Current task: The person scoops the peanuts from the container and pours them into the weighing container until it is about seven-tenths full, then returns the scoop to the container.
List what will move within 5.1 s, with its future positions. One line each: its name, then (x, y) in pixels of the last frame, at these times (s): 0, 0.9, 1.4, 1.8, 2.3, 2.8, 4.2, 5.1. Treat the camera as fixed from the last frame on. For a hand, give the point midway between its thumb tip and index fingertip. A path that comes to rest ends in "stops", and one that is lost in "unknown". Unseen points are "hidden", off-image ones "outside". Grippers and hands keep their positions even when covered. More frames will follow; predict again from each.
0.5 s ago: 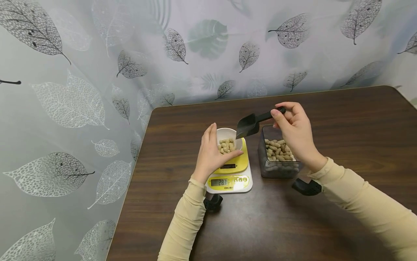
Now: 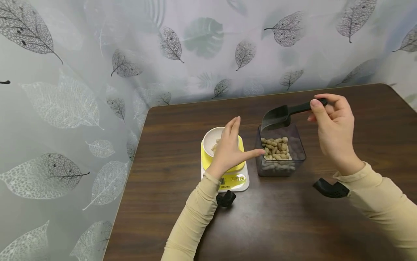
black plastic scoop: (287, 113) (292, 133) (287, 138) (283, 141) (288, 145) (294, 146) (287, 144) (284, 143)
left hand: (254, 133) (273, 143) unknown
right hand: (316, 99) (299, 122) (291, 133) (285, 140) (294, 145) (304, 139) (303, 137) (301, 132)

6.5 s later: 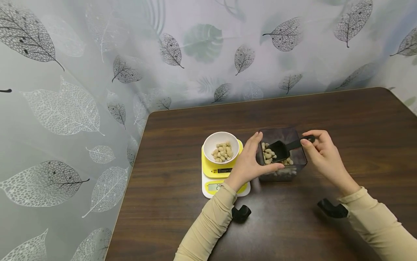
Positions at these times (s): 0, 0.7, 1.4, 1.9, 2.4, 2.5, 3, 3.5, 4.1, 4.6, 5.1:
black plastic scoop: (286, 148) (280, 147) (283, 145) (289, 145) (293, 145) (293, 145) (295, 146) (296, 138) (278, 127) (257, 129) (243, 132)
scoopful of peanuts: hidden (269, 153) (269, 150) (271, 149) (274, 147) (274, 147) (276, 147) (276, 140) (259, 130) (240, 132) (227, 137)
right hand: (304, 137) (300, 140) (307, 136) (318, 137) (322, 140) (322, 140) (324, 140) (327, 132) (308, 119) (283, 119) (266, 123)

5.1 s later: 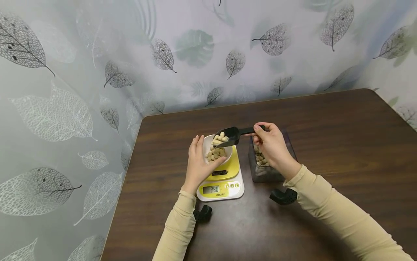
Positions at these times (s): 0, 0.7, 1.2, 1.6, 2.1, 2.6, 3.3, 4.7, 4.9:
black plastic scoop: (235, 134) (235, 138) (235, 138) (236, 136) (265, 124) (284, 133) (283, 138) (280, 141) (278, 148)
scoopful of peanuts: (220, 139) (215, 149) hidden hidden hidden hidden hidden hidden hidden
left hand: (215, 147) (214, 150) (214, 150) (213, 148) (238, 142) (263, 145) stops
right hand: (257, 125) (252, 126) (252, 126) (255, 123) (291, 109) (309, 118) (289, 126) (284, 127) (285, 131)

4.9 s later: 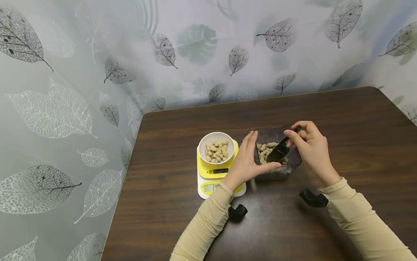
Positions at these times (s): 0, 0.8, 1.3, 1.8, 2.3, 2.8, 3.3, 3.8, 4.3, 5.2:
right hand: (290, 130) (298, 135) (297, 135) (295, 137) (298, 139) (299, 138) (297, 139) (292, 141) (295, 137) (294, 131)

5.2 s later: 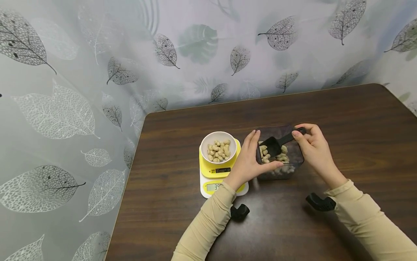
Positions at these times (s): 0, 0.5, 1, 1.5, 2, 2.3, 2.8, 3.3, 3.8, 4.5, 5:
black plastic scoop: (278, 143) (281, 143) (283, 147) (285, 148) (289, 149) (290, 149) (288, 149) (289, 148) (291, 147) (291, 136) (274, 119)
scoopful of peanuts: hidden (264, 150) (265, 153) (266, 153) (268, 152) (269, 151) (269, 153) (271, 151) (272, 150) (271, 138) (255, 124)
right hand: (296, 130) (302, 129) (308, 138) (310, 139) (319, 140) (320, 140) (314, 139) (318, 140) (321, 140) (322, 128) (304, 110)

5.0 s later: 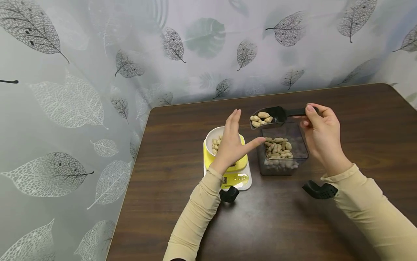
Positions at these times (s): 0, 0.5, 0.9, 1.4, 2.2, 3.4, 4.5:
black plastic scoop: (280, 115) (259, 118) (252, 121) (248, 125) (246, 126) (258, 116) (286, 136)
scoopful of peanuts: (261, 119) (242, 122) (236, 127) (235, 132) (228, 138) hidden hidden
left hand: (253, 123) (233, 124) (226, 131) (224, 139) unknown
right hand: (311, 106) (285, 107) (276, 111) (268, 113) (264, 113) (284, 103) (309, 124)

